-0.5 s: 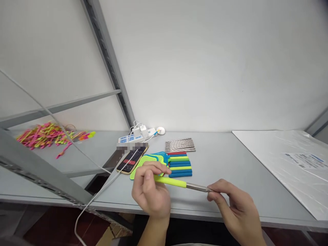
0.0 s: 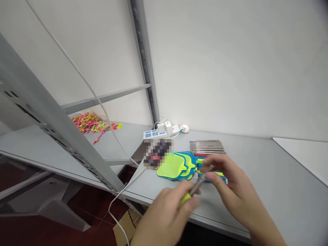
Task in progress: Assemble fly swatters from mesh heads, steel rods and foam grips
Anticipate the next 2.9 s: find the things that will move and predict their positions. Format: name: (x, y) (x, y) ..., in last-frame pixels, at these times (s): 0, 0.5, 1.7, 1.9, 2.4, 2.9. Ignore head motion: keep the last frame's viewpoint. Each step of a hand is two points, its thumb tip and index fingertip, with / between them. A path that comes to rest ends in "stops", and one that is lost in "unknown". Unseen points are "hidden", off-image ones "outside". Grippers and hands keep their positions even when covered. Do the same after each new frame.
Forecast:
lime green foam grip: (184, 200) (137, 190) hidden hidden (223, 193) hidden
telescopic steel rod: (201, 180) (150, 167) (269, 206) (253, 192) (252, 195) (248, 194)
lime green mesh head: (171, 166) (170, 167) (310, 192) (310, 202) (292, 197) (302, 198)
left hand: (193, 196)/(195, 193) (150, 182)/(153, 176) (256, 216)/(263, 202) (236, 202)/(244, 187) (231, 199)/(245, 187) (229, 199)/(241, 187)
right hand: (207, 172)/(203, 167) (172, 180)/(170, 164) (309, 196)/(305, 202) (305, 206)/(300, 204) (291, 198)/(285, 189) (297, 199)/(297, 202)

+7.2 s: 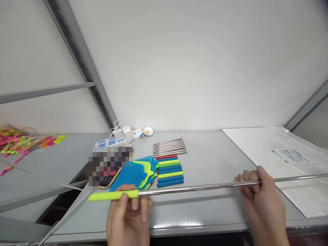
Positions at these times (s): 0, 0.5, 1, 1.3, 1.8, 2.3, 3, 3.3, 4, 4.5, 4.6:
lime green foam grip: (114, 195) (124, 223) (103, 216) (81, 222) (110, 237) (148, 205) (161, 224) (161, 217) (177, 219) (191, 216) (190, 209)
telescopic steel rod: (220, 186) (223, 194) (211, 193) (195, 199) (185, 209) (204, 191) (204, 199) (206, 192) (215, 193) (202, 192) (198, 175)
lime green mesh head: hidden hidden (307, 170) (297, 173) (247, 183) (263, 174) (259, 168) (261, 155) (287, 145) (230, 148) (210, 132)
left hand: (126, 192)/(132, 192) (116, 204)/(125, 223) (96, 199)/(101, 219) (68, 206)/(74, 223) (101, 217)/(118, 239) (109, 185)/(114, 193) (158, 198)/(161, 200) (171, 217)/(174, 208) (178, 209)/(182, 217) (192, 194)/(200, 209) (187, 187)/(191, 193)
right hand: (254, 166)/(260, 190) (238, 174)/(237, 198) (255, 166)/(243, 164) (289, 174)/(282, 163) (233, 180)/(215, 168) (242, 170)/(225, 158) (236, 168)/(221, 170) (267, 156)/(245, 152) (286, 150)/(255, 143) (223, 161)/(202, 157) (202, 176)/(190, 163)

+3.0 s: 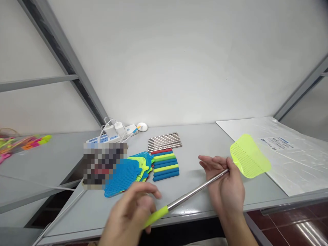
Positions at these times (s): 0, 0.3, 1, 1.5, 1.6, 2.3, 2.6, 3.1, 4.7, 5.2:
lime green foam grip: (155, 217) (155, 210) (170, 211) (184, 204) (184, 198) hidden hidden hidden (224, 168) (224, 168)
telescopic steel rod: (198, 189) (200, 183) (208, 183) (196, 183) (192, 168) (217, 148) (212, 149) hidden (213, 150) (213, 150)
lime green mesh head: (249, 156) (251, 145) (273, 134) (221, 140) (203, 125) (206, 132) (203, 136) stops
blue foam grip: (167, 176) (167, 176) (167, 176) (167, 176) (167, 176) (167, 176) (167, 176) (165, 178) (175, 193) (174, 207)
telescopic steel rod: hidden hidden hidden hidden hidden hidden hidden hidden (225, 165) (215, 179)
left hand: (152, 193)/(155, 194) (166, 209)/(169, 200) (173, 201)/(177, 208) (186, 186)/(194, 199) (181, 180)/(185, 185) (170, 181)/(175, 179) (168, 178)/(171, 177) (170, 184)/(173, 183) (171, 197)/(177, 193) (169, 212)/(177, 206)
right hand: (228, 159)/(214, 161) (257, 145)/(237, 143) (274, 138)/(246, 134) (216, 152)/(196, 150) (195, 168)/(184, 156) (219, 152)/(218, 149) (217, 153)/(216, 151) (159, 137)/(160, 134) (231, 158)/(231, 158) (215, 177)/(215, 175)

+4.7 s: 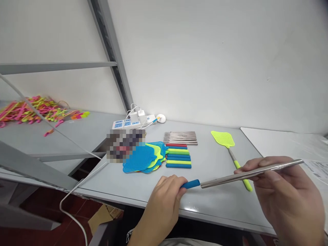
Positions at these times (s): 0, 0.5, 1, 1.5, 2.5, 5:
blue foam grip: (189, 185) (188, 197) (159, 209) (127, 204) (82, 191) hidden
telescopic steel rod: (251, 174) (236, 184) (202, 206) (163, 194) (120, 164) hidden
blue mesh head: (139, 159) (139, 159) (139, 159) (139, 159) (160, 160) (235, 172)
left hand: (182, 188)/(188, 187) (179, 201)/(188, 198) (148, 185)/(164, 188) (145, 187)/(152, 190) (108, 177)/(119, 178) unknown
right hand: (261, 167)/(260, 167) (236, 182)/(236, 180) (206, 210)/(205, 215) (169, 193)/(168, 193) (173, 167)/(163, 161) (220, 181)/(223, 195)

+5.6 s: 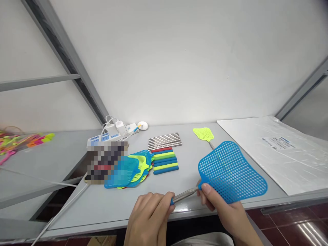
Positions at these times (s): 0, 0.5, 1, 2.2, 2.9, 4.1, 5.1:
blue foam grip: (171, 202) (163, 179) hidden (68, 208) (66, 211) (73, 200) (145, 193)
telescopic steel rod: (186, 195) (186, 176) (186, 187) (194, 180) (200, 180) (186, 178) (242, 181)
blue mesh head: (232, 174) (227, 168) (234, 181) (276, 155) hidden (313, 150) (327, 163)
left hand: (169, 207)/(177, 197) (165, 180)/(177, 174) unknown
right hand: (204, 184)/(205, 207) (200, 172)/(199, 186) (200, 177)/(199, 194) (221, 161)/(224, 181) (211, 163)/(216, 186) (229, 161)/(210, 156) (198, 183)/(183, 178)

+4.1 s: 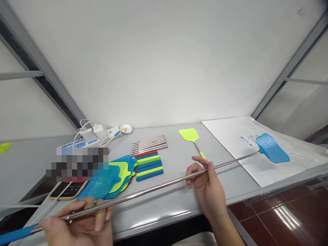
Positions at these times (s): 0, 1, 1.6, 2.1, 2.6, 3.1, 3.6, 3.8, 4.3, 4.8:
blue foam grip: (15, 234) (121, 207) (64, 228) (118, 213) (122, 219) (88, 222) (116, 215) (106, 221) (99, 224) (88, 215)
telescopic steel rod: (167, 184) (219, 182) (193, 187) (217, 207) (219, 199) (190, 186) (188, 204) (181, 200) (170, 200) (150, 193)
blue mesh head: (272, 148) (282, 160) (268, 162) (280, 185) (273, 174) (259, 162) (247, 199) (237, 186) (227, 182) (213, 173)
left hand: (63, 212)/(88, 207) (134, 199)/(149, 194) (82, 214)/(103, 207) (130, 203)/(148, 203) (136, 208)/(153, 210) (101, 209)/(118, 206) (134, 204)/(152, 206) (127, 205)/(145, 203) (116, 210)/(134, 206) (61, 214)/(87, 208)
right hand: (209, 162)/(192, 159) (178, 189)/(163, 185) (185, 190)/(187, 185) (167, 216)/(169, 207) (169, 217)/(175, 210) (197, 184)/(194, 181) (167, 212)/(166, 206) (173, 206)/(173, 200) (182, 211)/(176, 193) (203, 172)/(197, 171)

